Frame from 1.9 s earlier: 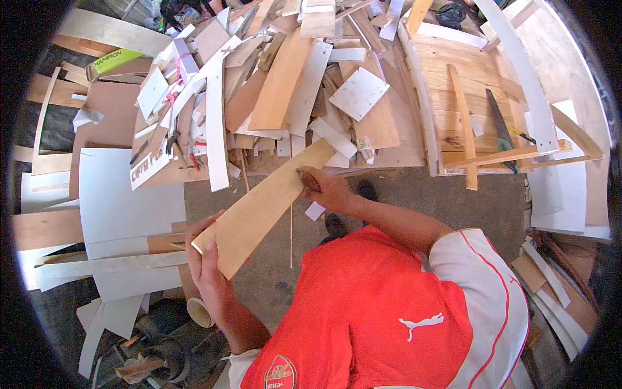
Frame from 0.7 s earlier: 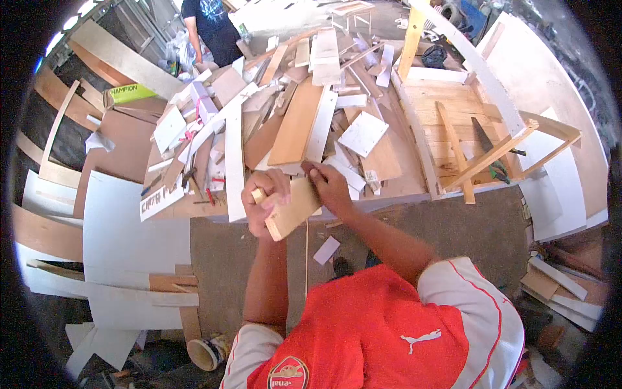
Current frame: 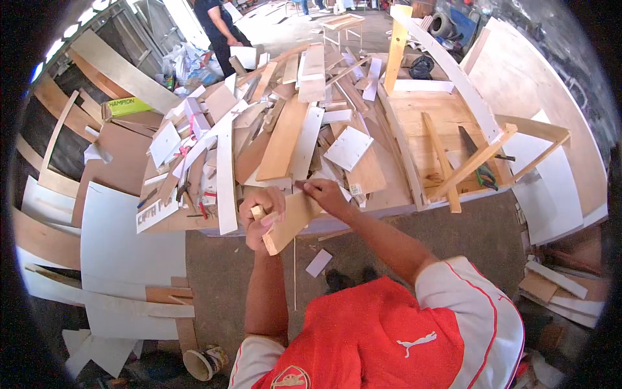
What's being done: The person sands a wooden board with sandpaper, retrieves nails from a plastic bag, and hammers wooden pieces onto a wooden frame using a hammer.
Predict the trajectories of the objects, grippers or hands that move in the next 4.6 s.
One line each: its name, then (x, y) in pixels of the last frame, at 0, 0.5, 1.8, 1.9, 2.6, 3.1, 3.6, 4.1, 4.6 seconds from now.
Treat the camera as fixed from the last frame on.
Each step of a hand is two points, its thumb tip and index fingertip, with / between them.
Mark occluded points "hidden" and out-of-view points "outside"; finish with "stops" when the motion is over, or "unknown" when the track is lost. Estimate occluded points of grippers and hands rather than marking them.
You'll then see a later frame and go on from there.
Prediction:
light wooden board: (292, 219) (292, 208) (264, 192) (267, 194) (279, 194) (277, 192) (269, 203) stops
folded brown sandpaper: (303, 185) (309, 186) (300, 184) (303, 184) (311, 183) (322, 183) (310, 188) (322, 183) (317, 186)
left hand: (269, 219)/(268, 213) (264, 216)/(262, 211) (223, 207)/(226, 206) (224, 211)/(227, 209) (238, 229)/(239, 220) (236, 232)/(238, 223) (221, 241)/(222, 233) (209, 237)/(210, 232) (212, 236)/(213, 229)
right hand: (306, 187)/(300, 184) (308, 186)/(305, 184) (304, 184)/(300, 184) (307, 183)/(303, 181) (315, 184)/(311, 183) (323, 183)/(322, 183) (315, 185)/(311, 184) (322, 181)/(319, 181) (317, 186)/(318, 187)

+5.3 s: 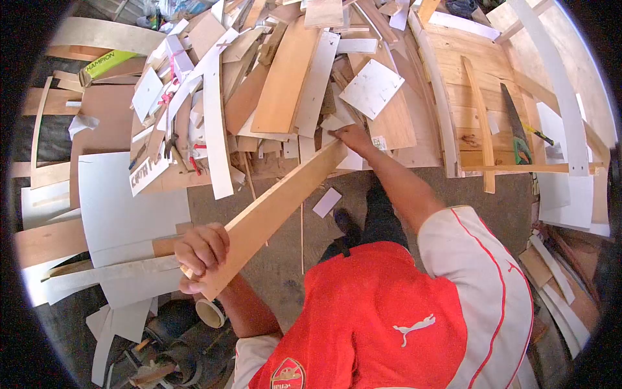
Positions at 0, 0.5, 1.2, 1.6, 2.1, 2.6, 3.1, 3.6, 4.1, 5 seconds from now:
light wooden board: (274, 207) (278, 212) (277, 220) (270, 244) (271, 263) (279, 270) (296, 269) (287, 271) (286, 270) (316, 263)
folded brown sandpaper: (334, 133) (330, 149) (323, 155) (305, 175) (318, 170) (281, 217) (317, 178) (310, 188) (305, 193) (333, 169)
left hand: (200, 288)/(199, 273) (222, 304)/(219, 287) (225, 307)/(221, 290) (231, 314)/(227, 296) (238, 323)/(233, 305) (249, 330)/(246, 311) (252, 332)/(251, 312) (250, 330)/(248, 309) (251, 335)/(250, 311) (267, 340)/(262, 320)
right hand: (332, 134)/(329, 135) (332, 146)/(334, 149) (326, 156)/(333, 153) (308, 173)/(312, 173) (317, 174)/(327, 171) (295, 215)/(293, 206) (323, 180)/(321, 176) (315, 192)/(313, 188) (314, 195)/(307, 191) (337, 174)/(340, 171)

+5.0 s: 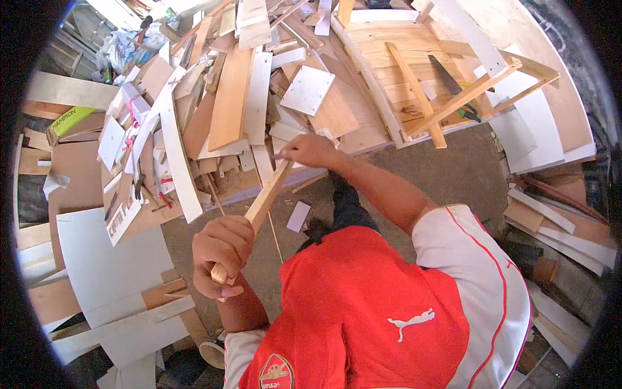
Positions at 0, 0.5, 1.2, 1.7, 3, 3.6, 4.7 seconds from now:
light wooden board: (264, 199) (249, 203) (252, 194) (250, 195) (229, 198) stops
folded brown sandpaper: (281, 156) (265, 170) (266, 163) (284, 143) (279, 140) (288, 130) (282, 133)
left hand: (235, 294)/(227, 273) (221, 285)/(214, 268) (215, 280)/(210, 263) (206, 281)/(204, 263) (183, 256)/(172, 244) (185, 252)/(175, 243) (181, 251)/(171, 242)
right hand: (284, 158)/(289, 157) (274, 164)/(268, 165) (274, 157)/(271, 159) (288, 141)/(283, 142) (276, 140)/(275, 139) (287, 129)/(289, 132) (283, 132)/(283, 135)

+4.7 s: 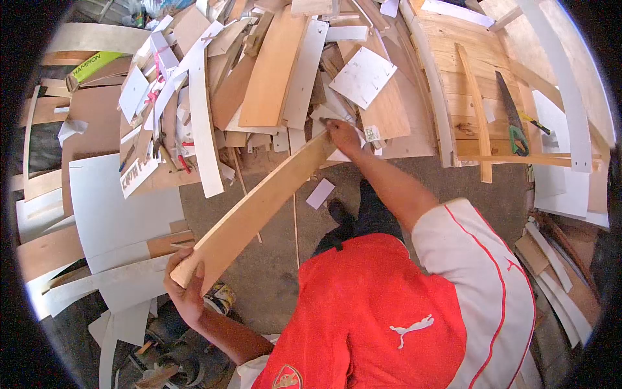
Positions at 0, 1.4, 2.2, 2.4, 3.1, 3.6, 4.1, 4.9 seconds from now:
light wooden board: (256, 207) (260, 214) (265, 236) (266, 235) (270, 222) (268, 221) (263, 224) (260, 209)
folded brown sandpaper: (327, 123) (330, 126) (336, 132) (330, 137) (338, 131) (341, 128) (318, 149) (339, 122)
left hand: (199, 267)/(188, 252) (215, 274)/(198, 253) (234, 283)/(221, 264) (236, 283)/(223, 264) (235, 282)/(222, 261) (230, 283)/(218, 261) (227, 280)/(215, 260) (204, 266)/(192, 251)
right hand: (328, 122)/(327, 124) (329, 128)/(326, 127) (337, 136)/(335, 134) (333, 139)/(327, 136) (339, 134)/(337, 132) (337, 128)/(345, 128) (323, 149)/(316, 149) (339, 124)/(335, 123)

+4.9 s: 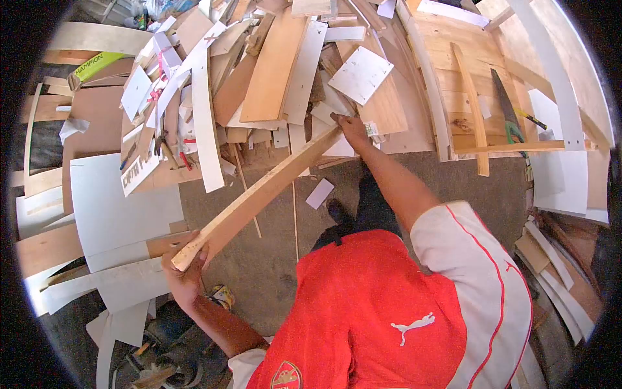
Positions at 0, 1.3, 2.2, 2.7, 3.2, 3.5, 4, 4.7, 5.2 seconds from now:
light wooden board: (260, 194) (243, 258) (296, 273) (272, 293) (249, 289) (240, 267) (262, 207) (269, 185) (270, 187)
folded brown sandpaper: (337, 118) (272, 186) (259, 289) (257, 265) (290, 180) (269, 193) (329, 127) (328, 120) (327, 118)
left hand: (204, 249)/(193, 234) (192, 281)/(210, 262) (244, 312)/(256, 296) (229, 317)/(242, 292) (211, 308)/(228, 282) (202, 285)/(222, 263) (208, 248)/(207, 242) (194, 231)/(193, 235) (191, 231)/(194, 236)
right hand: (338, 119)/(334, 118) (274, 195)/(266, 183) (279, 297)/(274, 275) (272, 275)/(258, 254) (294, 188)/(288, 178) (276, 199)/(269, 186) (330, 126)/(330, 128) (329, 119)/(323, 118) (327, 117)/(327, 122)

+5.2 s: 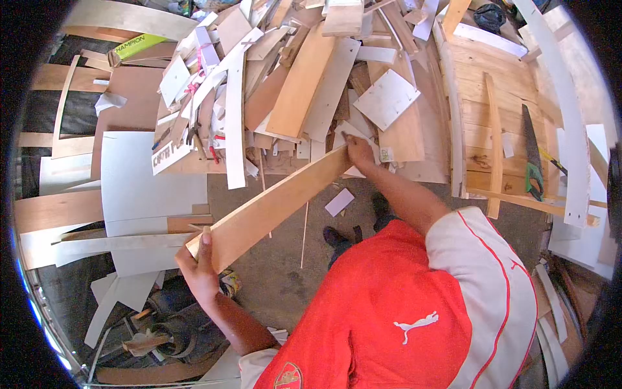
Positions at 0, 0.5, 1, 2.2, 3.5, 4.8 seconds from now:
light wooden board: (272, 207) (271, 213) (270, 217) (311, 157) (264, 174) (226, 258)
folded brown sandpaper: (347, 138) (337, 150) (342, 142) (371, 123) (320, 149) (212, 251)
left hand: (203, 233)/(206, 235) (206, 239)/(209, 240) (207, 243)/(209, 243) (266, 225)/(272, 220) (210, 195)/(200, 167) (190, 267)/(190, 259)
right hand: (347, 138)/(348, 142) (338, 148)/(336, 147) (344, 142)/(344, 140) (341, 124)/(355, 101) (303, 165)/(309, 147) (215, 264)/(209, 235)

